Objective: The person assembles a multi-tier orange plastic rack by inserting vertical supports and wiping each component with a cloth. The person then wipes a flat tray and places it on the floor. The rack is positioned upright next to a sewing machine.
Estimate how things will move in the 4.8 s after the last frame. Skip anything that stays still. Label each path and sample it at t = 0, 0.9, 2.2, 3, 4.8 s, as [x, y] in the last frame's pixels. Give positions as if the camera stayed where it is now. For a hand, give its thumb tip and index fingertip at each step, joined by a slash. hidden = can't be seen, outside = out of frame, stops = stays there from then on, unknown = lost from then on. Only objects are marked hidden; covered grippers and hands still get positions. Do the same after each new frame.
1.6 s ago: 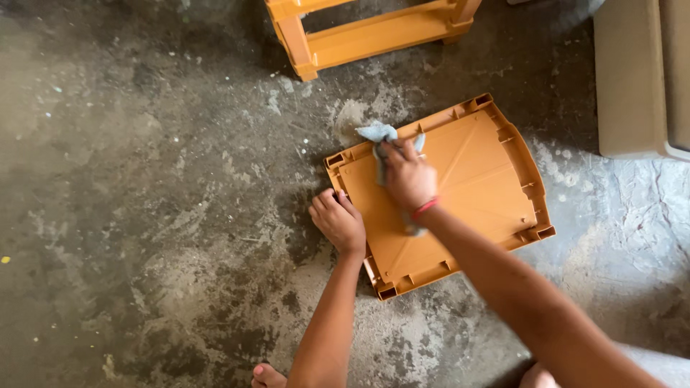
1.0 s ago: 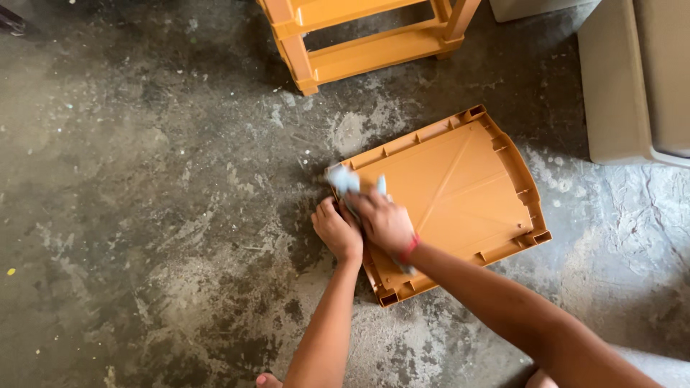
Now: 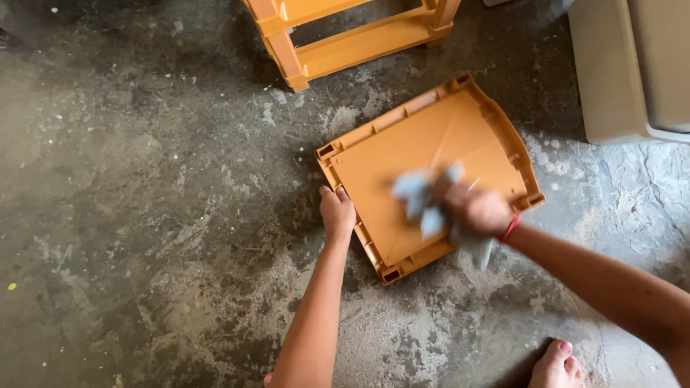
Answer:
flat orange plastic tray: [429, 178] [422, 176] [432, 182] [432, 182] [494, 162]
light blue-grey cloth: [433, 202] [476, 116] [369, 149] [410, 134] [649, 76]
left hand: [340, 185]/[338, 191] [351, 173]/[346, 186] [342, 179]/[344, 188] [340, 180]/[346, 190] [459, 208]/[463, 207]
right hand: [451, 205]/[442, 198] [485, 126]/[484, 107] [390, 171]/[386, 148] [425, 164]/[423, 142] [671, 67]/outside

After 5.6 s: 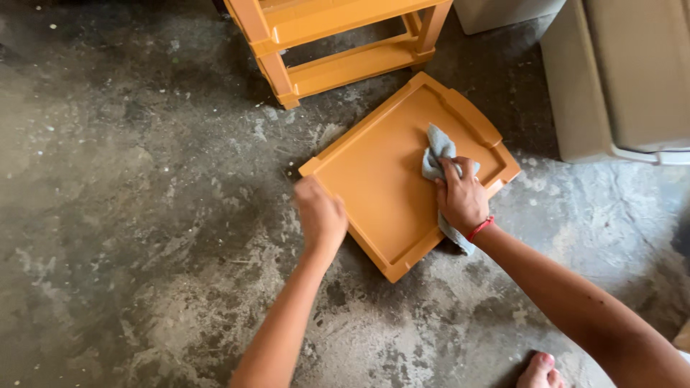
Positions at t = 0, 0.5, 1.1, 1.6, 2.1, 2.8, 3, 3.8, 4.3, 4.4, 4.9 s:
flat orange plastic tray: [408, 176] [411, 173] [413, 177] [412, 174] [418, 175] [418, 179] stops
light blue-grey cloth: [443, 172] [346, 198] [405, 109] [375, 113] [322, 136] [379, 276] [421, 171] [472, 136] [344, 181] [363, 152] [371, 140]
left hand: [333, 198]/[313, 182] [325, 187]/[327, 194] [329, 185]/[332, 197] [327, 183]/[332, 196] [330, 185]/[334, 194] [340, 186]/[328, 196] [337, 186]/[329, 198] stops
right hand: [438, 180]/[441, 159] [352, 229]/[348, 208] [400, 143]/[402, 114] [387, 126]/[375, 101] [335, 163]/[323, 142] [389, 266]/[385, 273] [436, 167]/[424, 156] [468, 149]/[478, 117] [371, 204]/[356, 183] [384, 168]/[378, 150] [376, 173]/[371, 150]

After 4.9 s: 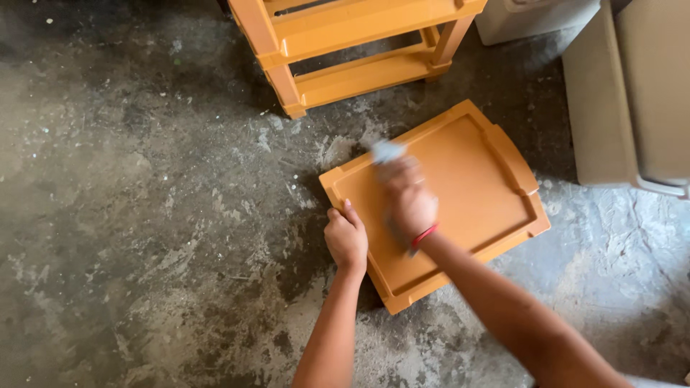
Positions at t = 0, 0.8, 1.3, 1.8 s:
light blue-grey cloth: [388, 158] [360, 175] [458, 129] [408, 151]
right hand: [393, 194]/[387, 169] [372, 198]/[372, 176] [455, 150]/[452, 131] [423, 172]/[414, 146]

